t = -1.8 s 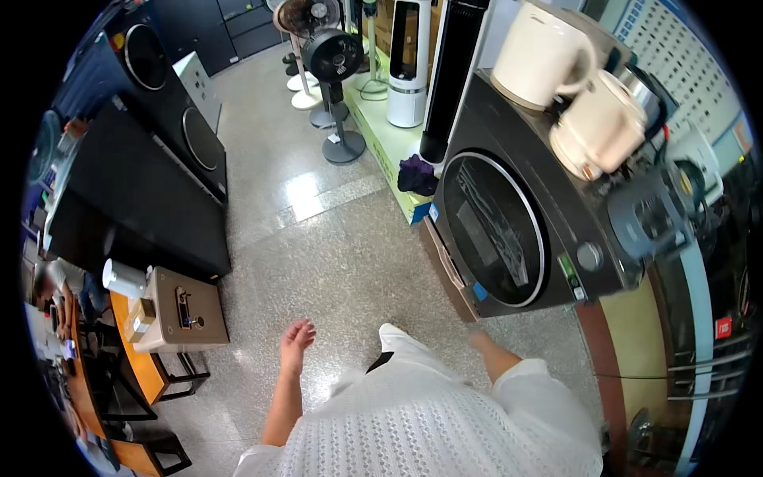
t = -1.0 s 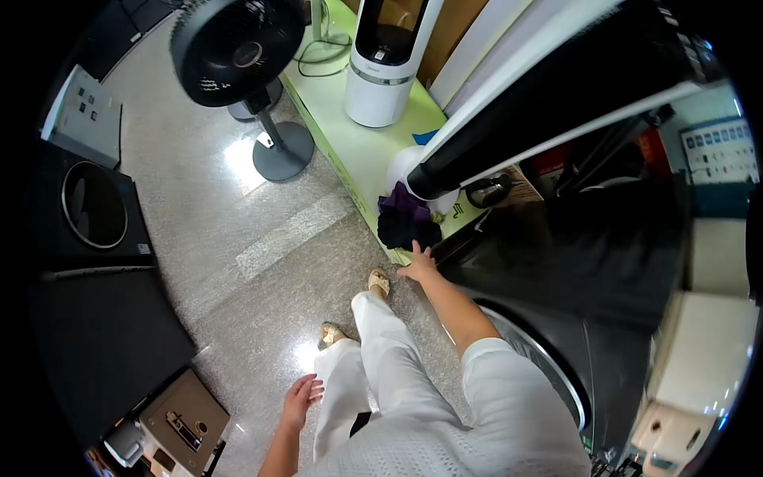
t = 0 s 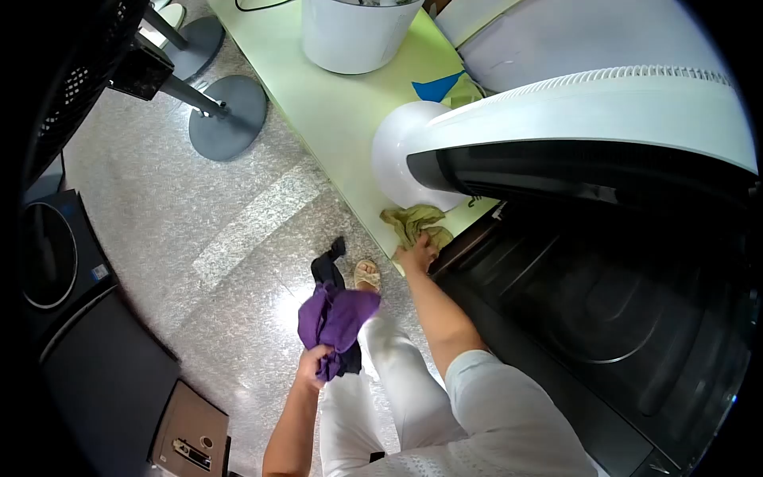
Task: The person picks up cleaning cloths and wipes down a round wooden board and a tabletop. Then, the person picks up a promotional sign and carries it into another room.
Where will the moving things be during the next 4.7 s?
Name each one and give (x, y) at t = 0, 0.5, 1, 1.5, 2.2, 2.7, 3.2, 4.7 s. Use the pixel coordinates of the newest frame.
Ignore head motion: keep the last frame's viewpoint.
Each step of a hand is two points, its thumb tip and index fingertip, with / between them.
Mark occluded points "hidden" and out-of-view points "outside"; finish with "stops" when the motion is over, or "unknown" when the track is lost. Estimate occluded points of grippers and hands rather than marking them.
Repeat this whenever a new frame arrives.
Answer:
purple and black cloth bundle: (334, 320) (265, 460) outside outside outside outside outside outside
green cleaning cloth: (416, 224) (376, 389) (402, 474) outside outside outside outside outside
left hand: (328, 347)/(331, 339) outside/(256, 453) outside outside outside outside outside outside
right hand: (403, 241)/(424, 234) (403, 396)/(380, 389) outside outside outside outside outside outside

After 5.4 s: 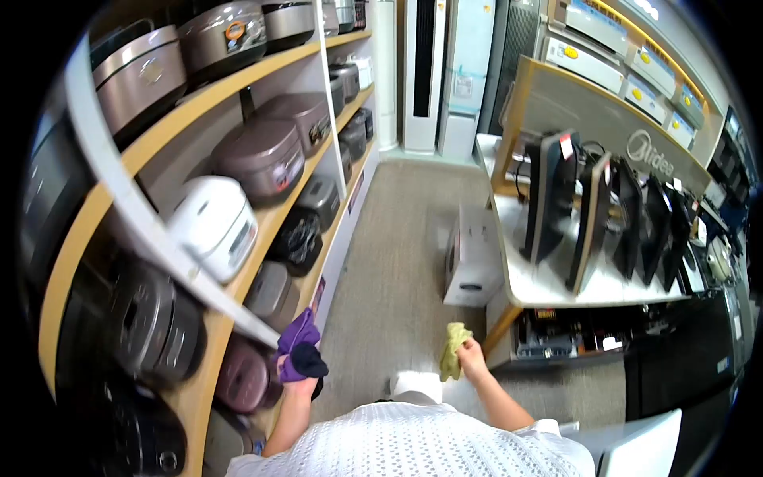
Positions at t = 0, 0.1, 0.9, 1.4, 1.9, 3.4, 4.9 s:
purple and black cloth bundle: (302, 351) (301, 308) (381, 120) (416, 97) (487, 95) (587, 130) (567, 176)
green cleaning cloth: (453, 349) (445, 302) (445, 136) (465, 106) (511, 120) (624, 160) (598, 184)
left hand: (286, 351)/(300, 334) (287, 301)/(301, 283) (373, 118)/(378, 116) (417, 92)/(420, 95) (488, 89)/(492, 93) (586, 126)/(588, 129) (568, 175)/(564, 171)
right hand: (452, 345)/(451, 340) (441, 297)/(440, 293) (452, 132)/(448, 133) (478, 106)/(472, 104) (521, 123)/(520, 120) (630, 161)/(627, 159) (598, 181)/(598, 182)

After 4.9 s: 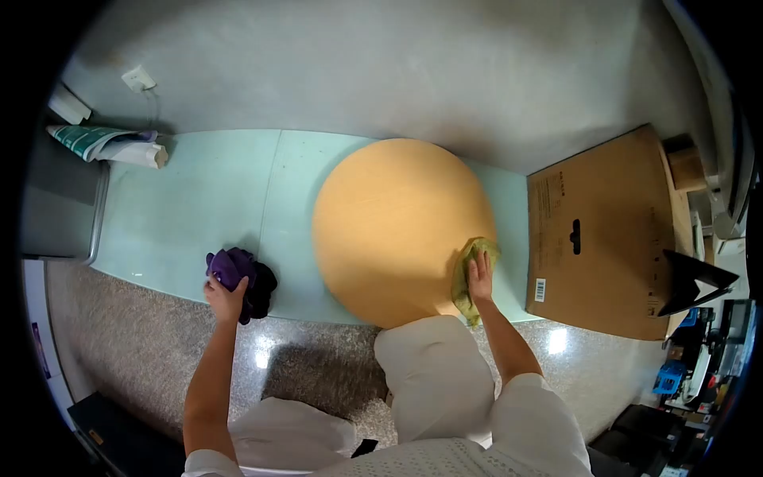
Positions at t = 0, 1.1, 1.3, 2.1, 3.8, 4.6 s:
purple and black cloth bundle: (242, 279) (220, 314) stops
green cleaning cloth: (472, 277) (391, 281) (464, 247) (412, 223) (469, 293) (521, 305)
round wooden board: (403, 231) (403, 231) (403, 231) (403, 231) (410, 240) (316, 240)
left hand: (241, 278)/(217, 267) (323, 278)/(328, 277) (324, 277)/(321, 269) (345, 284)/(318, 258) (326, 272)/(330, 269) (207, 251)/(209, 250)
right hand: (480, 264)/(488, 253) (372, 288)/(369, 265) (450, 241)/(472, 221) (397, 219)/(397, 200) (469, 308)/(466, 296) (524, 298)/(533, 289)

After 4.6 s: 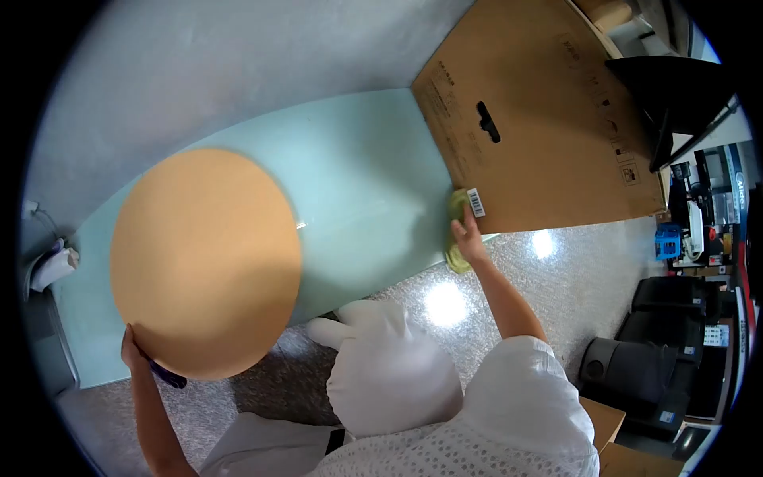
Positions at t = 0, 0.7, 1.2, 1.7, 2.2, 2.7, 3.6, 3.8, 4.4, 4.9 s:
green cleaning cloth: (459, 230) (378, 242) (417, 199) (339, 214) (407, 153) (333, 141) (296, 308) (278, 315) stops
round wooden board: (205, 262) (209, 259) (208, 259) (207, 259) (209, 260) (207, 260) (195, 256) (188, 258) (259, 233) (353, 198)
left hand: (128, 324)/(132, 321) (215, 356)/(224, 350) (211, 350)/(222, 343) (211, 348)/(220, 342) (212, 352)/(222, 347) (212, 349)/(223, 343) (178, 355)/(178, 336) (178, 354)/(175, 336) (242, 347)/(240, 326) (330, 295)/(335, 289)
right hand: (457, 221)/(465, 206) (333, 236)/(348, 209) (416, 166)/(431, 151) (298, 210)/(292, 188) (400, 109)/(405, 98) (288, 132)/(279, 118) (238, 350)/(223, 326) (270, 283)/(256, 274) (371, 268)/(356, 252) (447, 242)/(434, 239)

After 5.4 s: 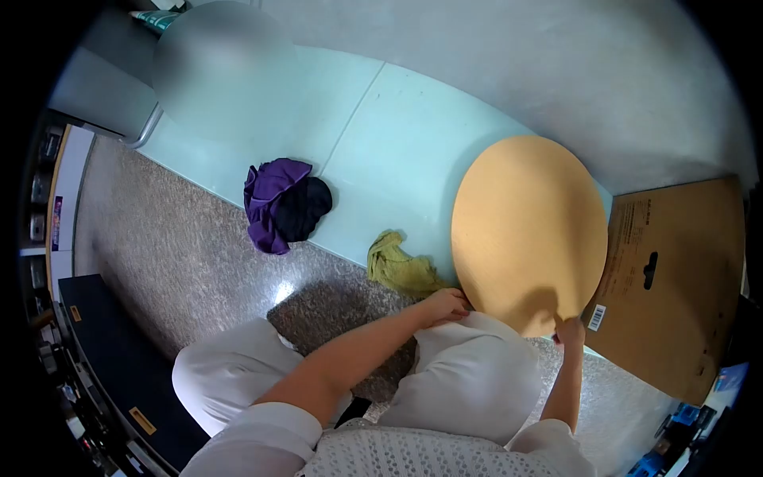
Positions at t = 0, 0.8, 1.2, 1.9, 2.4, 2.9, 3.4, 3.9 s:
green cleaning cloth: (399, 267) (397, 263) (428, 253) (433, 247) (425, 253) (438, 202) (440, 182) (397, 202)
left hand: (468, 313)/(473, 303) (425, 324)/(431, 318) (397, 278)/(399, 252) (385, 280)/(397, 241) unknown
right hand: (558, 306)/(561, 323) (397, 302)/(395, 265) (406, 291)/(439, 255) (408, 230)/(438, 230) (417, 227)/(444, 229) (436, 174)/(458, 171) (434, 150)/(437, 138) (393, 166)/(401, 148)

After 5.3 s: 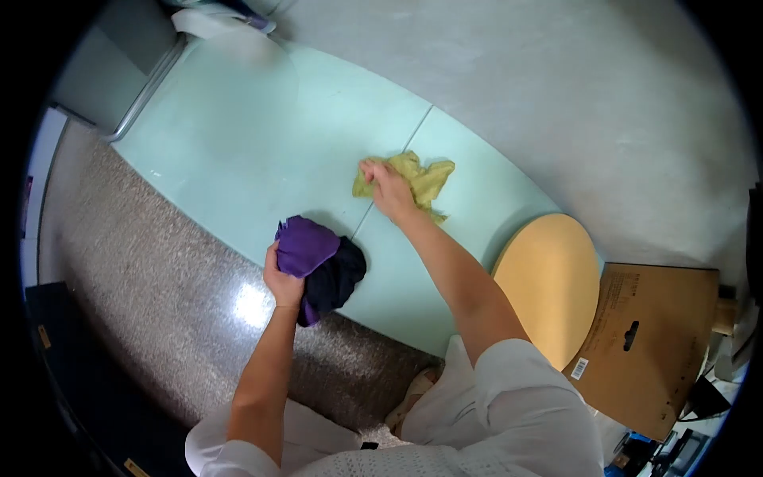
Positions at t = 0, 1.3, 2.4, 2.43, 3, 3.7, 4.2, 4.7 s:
purple and black cloth bundle: (320, 262) (154, 206) (206, 191) (206, 191) (204, 193) (205, 188) stops
green cleaning cloth: (407, 181) (407, 214) (413, 218) (417, 222) (452, 221) (415, 113) (292, 174) (298, 178)
left hand: (300, 253)/(281, 241) (125, 180)/(141, 174) (208, 184)/(186, 154) unknown
right hand: (381, 181)/(369, 170) (438, 191)/(434, 173) (427, 259)/(425, 246) (438, 258)/(438, 250) (462, 190)/(482, 215) (402, 105)/(403, 87) (274, 204)/(267, 182) (293, 183)/(299, 157)

